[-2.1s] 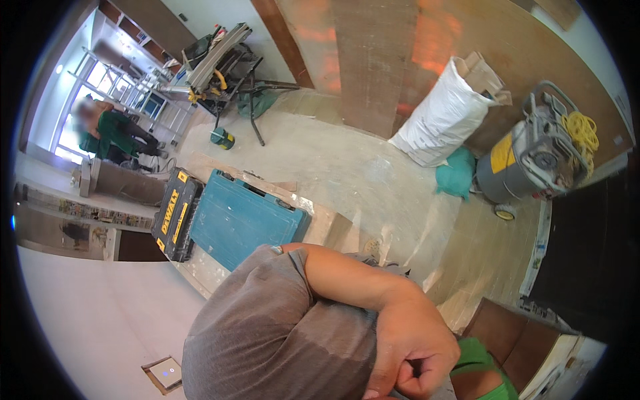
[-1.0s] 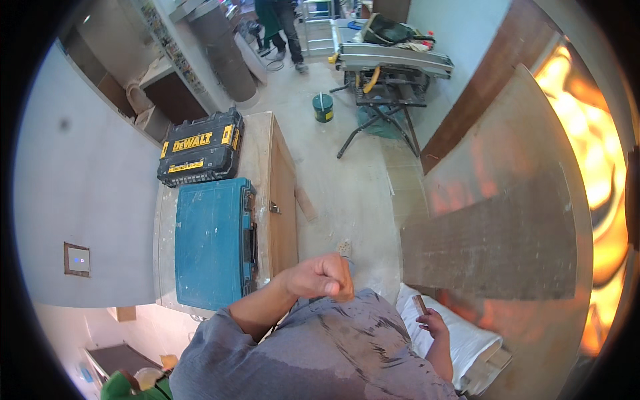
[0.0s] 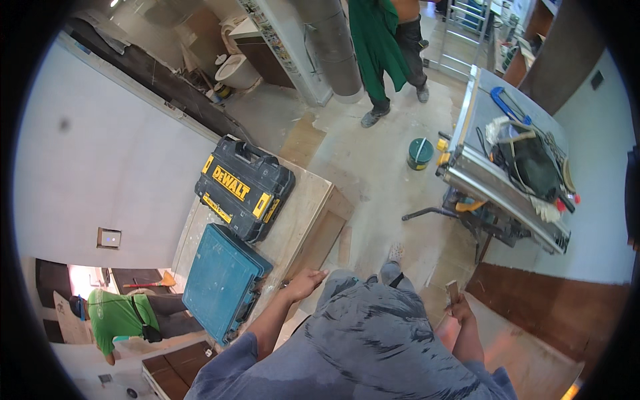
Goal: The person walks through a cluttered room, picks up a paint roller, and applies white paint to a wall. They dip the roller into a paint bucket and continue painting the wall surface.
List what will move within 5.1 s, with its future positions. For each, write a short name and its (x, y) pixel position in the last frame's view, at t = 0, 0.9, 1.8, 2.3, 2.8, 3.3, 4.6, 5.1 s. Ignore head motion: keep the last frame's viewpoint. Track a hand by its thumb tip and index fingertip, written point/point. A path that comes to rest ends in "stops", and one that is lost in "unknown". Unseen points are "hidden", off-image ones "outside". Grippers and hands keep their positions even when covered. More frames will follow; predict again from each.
wooden sanding block: (453, 293) (421, 239) (428, 143) (431, 103) (448, 112) (468, 80) (445, 5) (453, 6)
left hand: (327, 271)/(314, 286) (348, 207)/(349, 216) (323, 106)/(326, 113) (359, 58)/(359, 62) (363, 62)/(360, 66) (394, 11)/(391, 14) outside outside
right hand: (444, 310)/(453, 297) (420, 254)/(425, 243) (423, 149)/(437, 149) (426, 107)/(435, 111) (442, 110)/(449, 118) (463, 79)/(469, 85) (442, 6)/(445, 7) (452, 6)/(455, 8)

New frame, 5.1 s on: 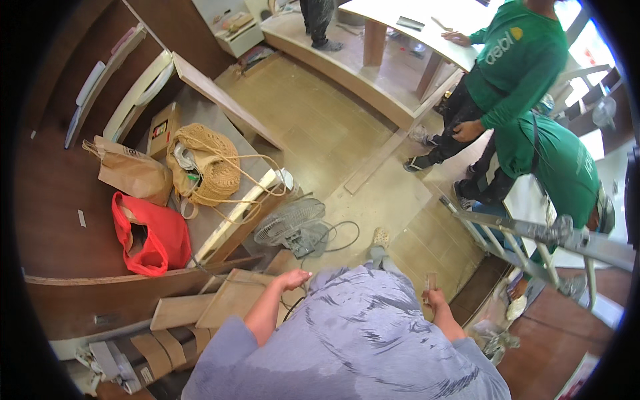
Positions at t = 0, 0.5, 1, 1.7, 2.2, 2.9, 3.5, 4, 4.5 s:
wooden sanding block: (431, 284) (453, 220) (443, 256) (440, 226) (422, 197) (345, 238) (272, 272) (234, 317) (204, 362)
small white lidded paint bucket: (285, 180) (285, 180) (282, 177) (301, 179) (365, 185) (338, 267) (301, 358) (340, 382) outside
left hand: (313, 272)/(305, 282) (322, 195)/(323, 197) (285, 181)/(273, 182) (309, 177)/(305, 182) (374, 180)/(370, 186) (349, 264)/(349, 266) (299, 353)/(306, 354) (334, 382)/(344, 381) outside
right hand: (424, 291)/(430, 286) (450, 233)/(452, 227) (442, 267)/(445, 264) (440, 236)/(439, 232) (426, 197)/(426, 193) (425, 184)/(422, 180) (285, 272)/(278, 268) (242, 319)/(243, 316) (207, 362)/(206, 358)

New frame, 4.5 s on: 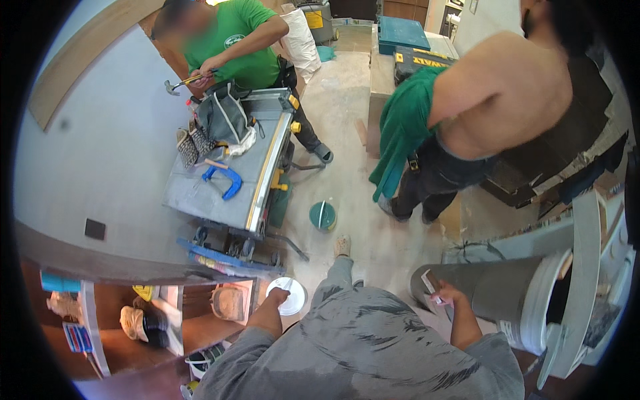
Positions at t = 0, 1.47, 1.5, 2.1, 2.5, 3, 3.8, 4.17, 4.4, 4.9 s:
wooden sanding block: (432, 285) hidden hidden (396, 105) (378, 53) (363, 19) (383, 14) (411, 23) (434, 19) (432, 45)
small white lidded paint bucket: (286, 296) (334, 100) (332, 96) (321, 82) (315, 70) (303, 56) (345, 18) (360, 8) (387, 9) (447, 29)
left hand: (291, 294)/(284, 296) (332, 106)/(327, 113) (331, 105)/(326, 112) (327, 94)/(322, 101) (318, 80)/(314, 87) (298, 73)/(296, 77) (325, 28)/(323, 31) (350, 17)/(347, 18) (378, 14)/(376, 15) (441, 35)/(439, 36)
right hand: (430, 299)/(432, 289) (408, 190)/(410, 189) (408, 186)/(409, 186) (401, 106)/(399, 109) (380, 54)/(381, 56) (362, 19)/(364, 22) (376, 12)/(380, 17) (406, 20)/(409, 24) (429, 16)/(432, 21) (428, 40)/(428, 45)

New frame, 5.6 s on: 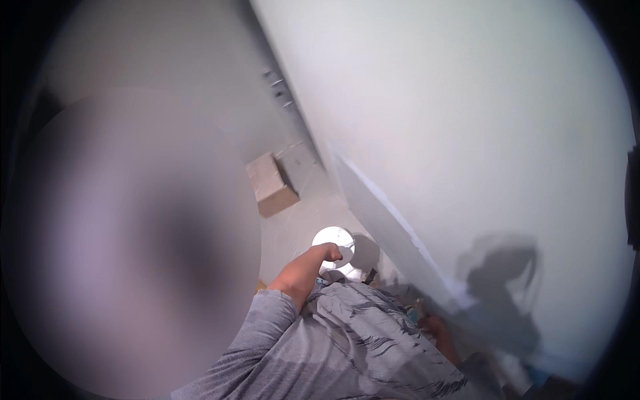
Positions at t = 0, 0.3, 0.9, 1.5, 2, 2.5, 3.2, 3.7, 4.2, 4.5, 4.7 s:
wooden sanding block: (421, 310) (393, 292) (347, 285) (358, 268) (354, 249) (367, 243) (369, 228) (432, 277) (364, 196) (437, 277) (437, 275)
small white lidded paint bucket: (333, 246) (327, 231) (325, 248) (289, 266) (286, 265) hidden hidden hidden hidden hidden hidden
left hand: (340, 258)/(335, 256) (328, 238)/(322, 232) (305, 252)/(306, 244) (280, 262)/(281, 260) (287, 261)/(290, 268) (319, 255)/(326, 260) (318, 203)/(325, 199) (320, 200)/(324, 200) stops
right hand: (418, 321)/(419, 317) (380, 299)/(392, 298) (338, 281)/(345, 289) (349, 267)/(354, 273) (349, 257)/(357, 256) (361, 251)/(367, 249) (363, 229)/(366, 230) (429, 273)/(438, 286) (362, 207)/(366, 206) (433, 273)/(439, 282) (432, 268)/(438, 278)

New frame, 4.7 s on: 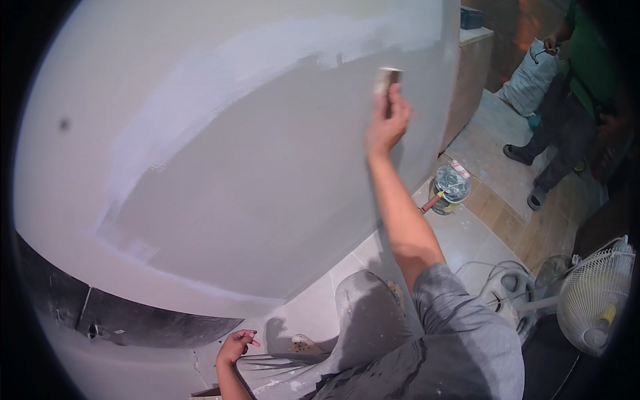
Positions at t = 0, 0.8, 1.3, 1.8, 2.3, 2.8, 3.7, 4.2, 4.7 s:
wooden sanding block: (387, 88) (426, 101) (235, 275) (309, 110) (279, 211) (269, 222) (276, 222) (248, 155) (232, 118)
left hand: (253, 334)/(256, 335) (257, 330)/(260, 330) (267, 324)/(270, 323) (267, 326)/(270, 325) (270, 321)/(273, 320) (265, 323)/(268, 324) stops
right hand: (376, 97)/(392, 87) (425, 99)/(432, 97) (245, 275)/(230, 283) (298, 135)/(313, 117) (270, 234)/(275, 190) (273, 233)/(260, 180) (280, 234)/(273, 181) (244, 179)/(276, 112) (228, 156)/(237, 130)

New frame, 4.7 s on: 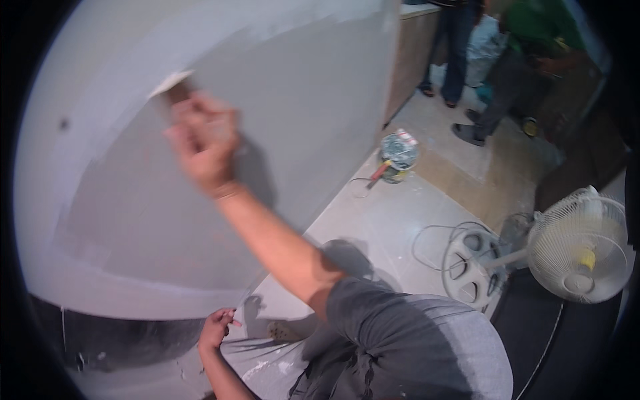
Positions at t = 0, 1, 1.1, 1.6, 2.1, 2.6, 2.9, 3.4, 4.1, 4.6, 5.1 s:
wooden sanding block: (178, 95) (282, 64) (327, 99) (337, 184) (311, 219) (286, 252) (320, 196) (305, 195) (257, 213) (296, 263) (291, 264)
left hand: (231, 313)/(235, 312) (210, 323)/(213, 321) (197, 332)/(200, 331) (197, 355)/(197, 356) (202, 368)/(203, 365) (201, 370)/(211, 376) (201, 371)/(211, 377) (196, 355)/(206, 362) (245, 276)/(237, 292) (296, 273)/(288, 279) (282, 268)/(273, 277)
right hand: (175, 133)/(183, 105) (271, 78)/(281, 68) (321, 110)/(329, 103) (346, 172)/(343, 173) (368, 45)/(374, 36) (288, 244)/(284, 245) (324, 188)/(324, 190) (311, 186)/(313, 188) (281, 213)/(258, 204) (303, 260)/(303, 254) (298, 262)/(300, 257)

